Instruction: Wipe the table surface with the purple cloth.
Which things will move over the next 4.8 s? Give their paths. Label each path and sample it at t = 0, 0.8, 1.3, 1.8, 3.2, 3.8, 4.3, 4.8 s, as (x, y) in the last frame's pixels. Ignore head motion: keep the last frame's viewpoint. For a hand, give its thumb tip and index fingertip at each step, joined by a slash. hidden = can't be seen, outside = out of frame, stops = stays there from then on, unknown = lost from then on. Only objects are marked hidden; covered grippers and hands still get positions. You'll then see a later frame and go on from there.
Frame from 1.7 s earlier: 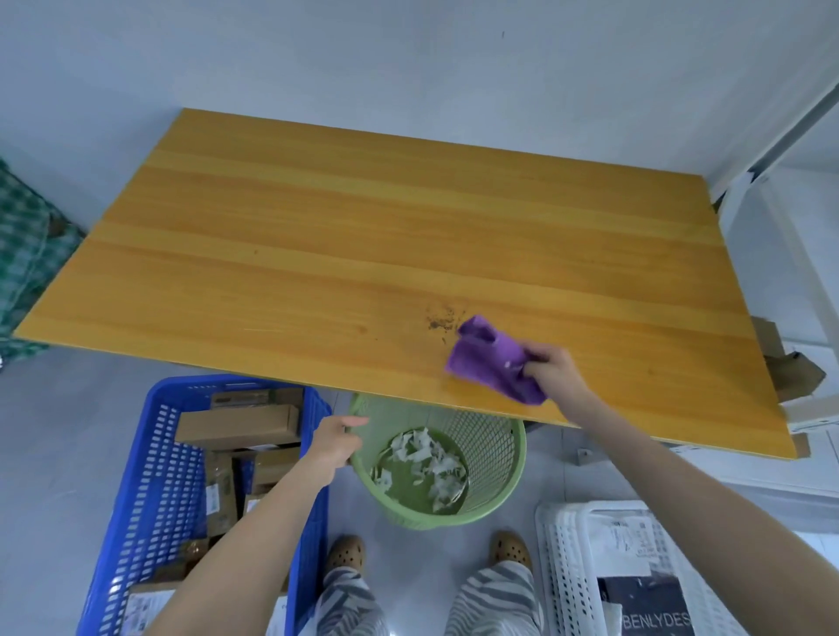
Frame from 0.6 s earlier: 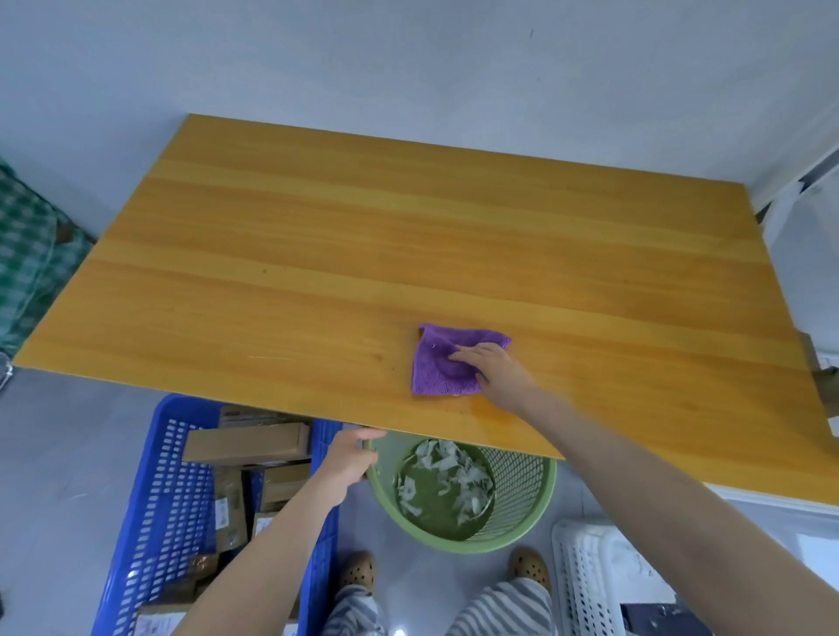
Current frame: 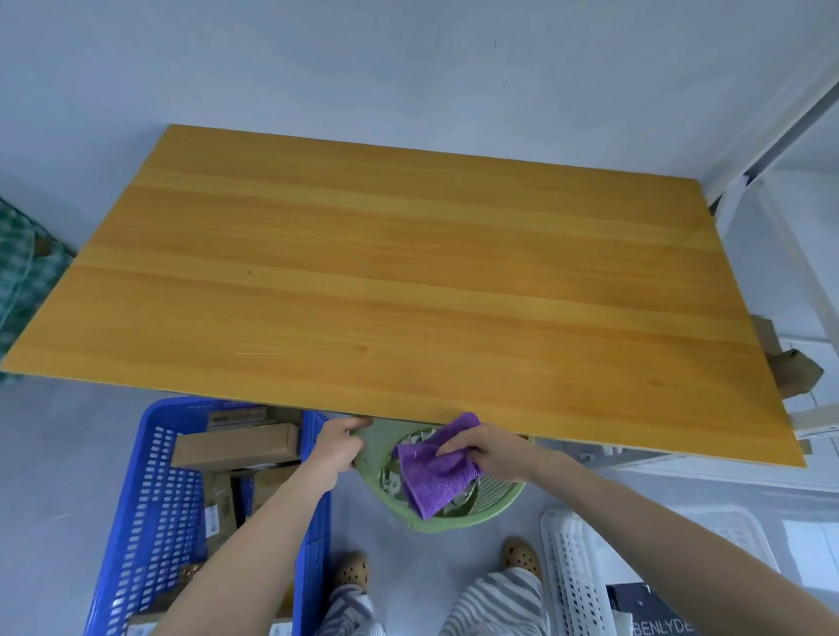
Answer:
purple cloth: (438, 468) (530, 342) (431, 321) (380, 447) (387, 371) (543, 396) (718, 410) (602, 378)
green plastic wastebasket: (443, 475) (443, 471) (430, 469) (414, 473) (396, 470) (490, 496) (524, 497) (523, 498)
left hand: (355, 445)/(369, 423) (354, 456)/(368, 428) (344, 459)/(359, 430) (328, 440)/(341, 422) (307, 459)/(325, 433) (403, 460)/(419, 439) (439, 472)/(453, 451) (440, 472)/(453, 448)
right hand: (472, 443)/(439, 449) (519, 350)/(524, 356) (433, 331)/(418, 310) (400, 445)/(373, 448) (407, 391)/(378, 373) (558, 419)/(540, 388) (699, 424)/(706, 397) (611, 395)/(587, 361)

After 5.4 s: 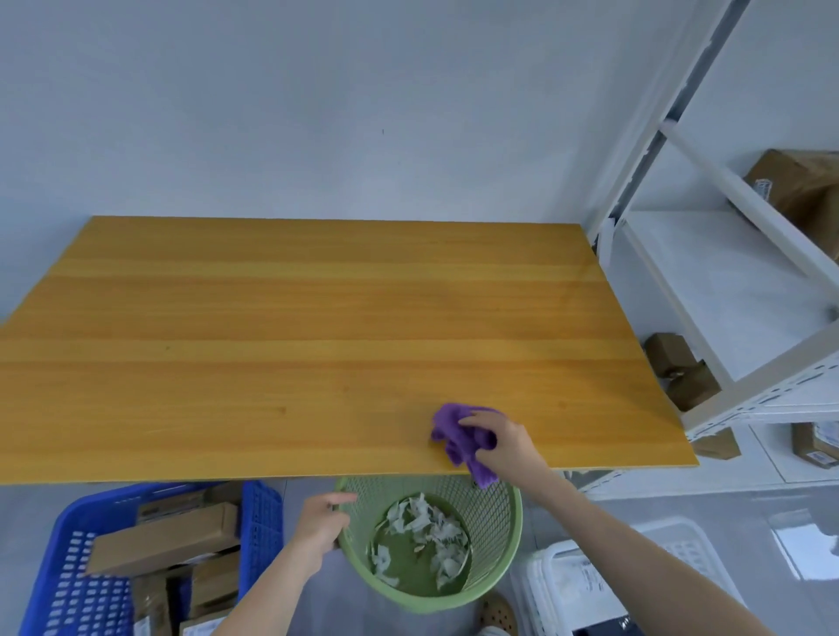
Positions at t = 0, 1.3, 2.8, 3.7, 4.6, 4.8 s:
purple cloth: (465, 441) (153, 464) (401, 634) outside (415, 566) (411, 531)
green plastic wastebasket: (429, 535) (219, 539) outside (391, 593) (388, 511) (381, 483)
left hand: (339, 525)/(354, 497) (101, 545)/(130, 511) outside outside (367, 567)/(359, 546) (364, 539)/(355, 520)
right hand: (486, 451)/(461, 421) (169, 479)/(146, 475) outside/(420, 617) outside (416, 559)/(418, 568) (411, 524)/(413, 531)

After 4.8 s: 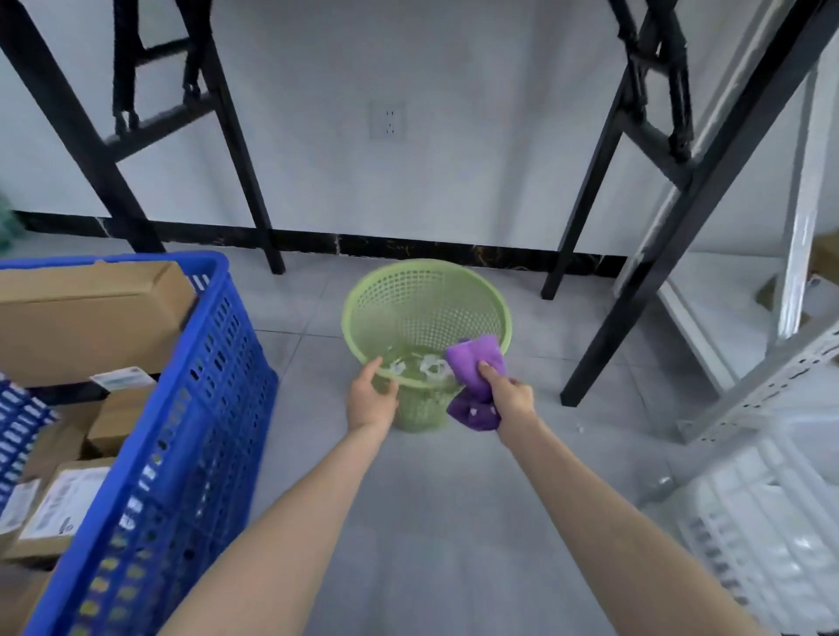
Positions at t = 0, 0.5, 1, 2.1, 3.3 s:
purple cloth: (476, 382) (461, 381) (435, 324) hidden outside
green plastic wastebasket: (426, 340) (420, 315) (420, 315) (420, 315) hidden
left hand: (393, 383)/(381, 356) (415, 376)/(405, 352) (430, 310)/(437, 290) unknown
right hand: (479, 366)/(480, 385) (479, 360)/(466, 369) (410, 287)/(406, 323) unknown

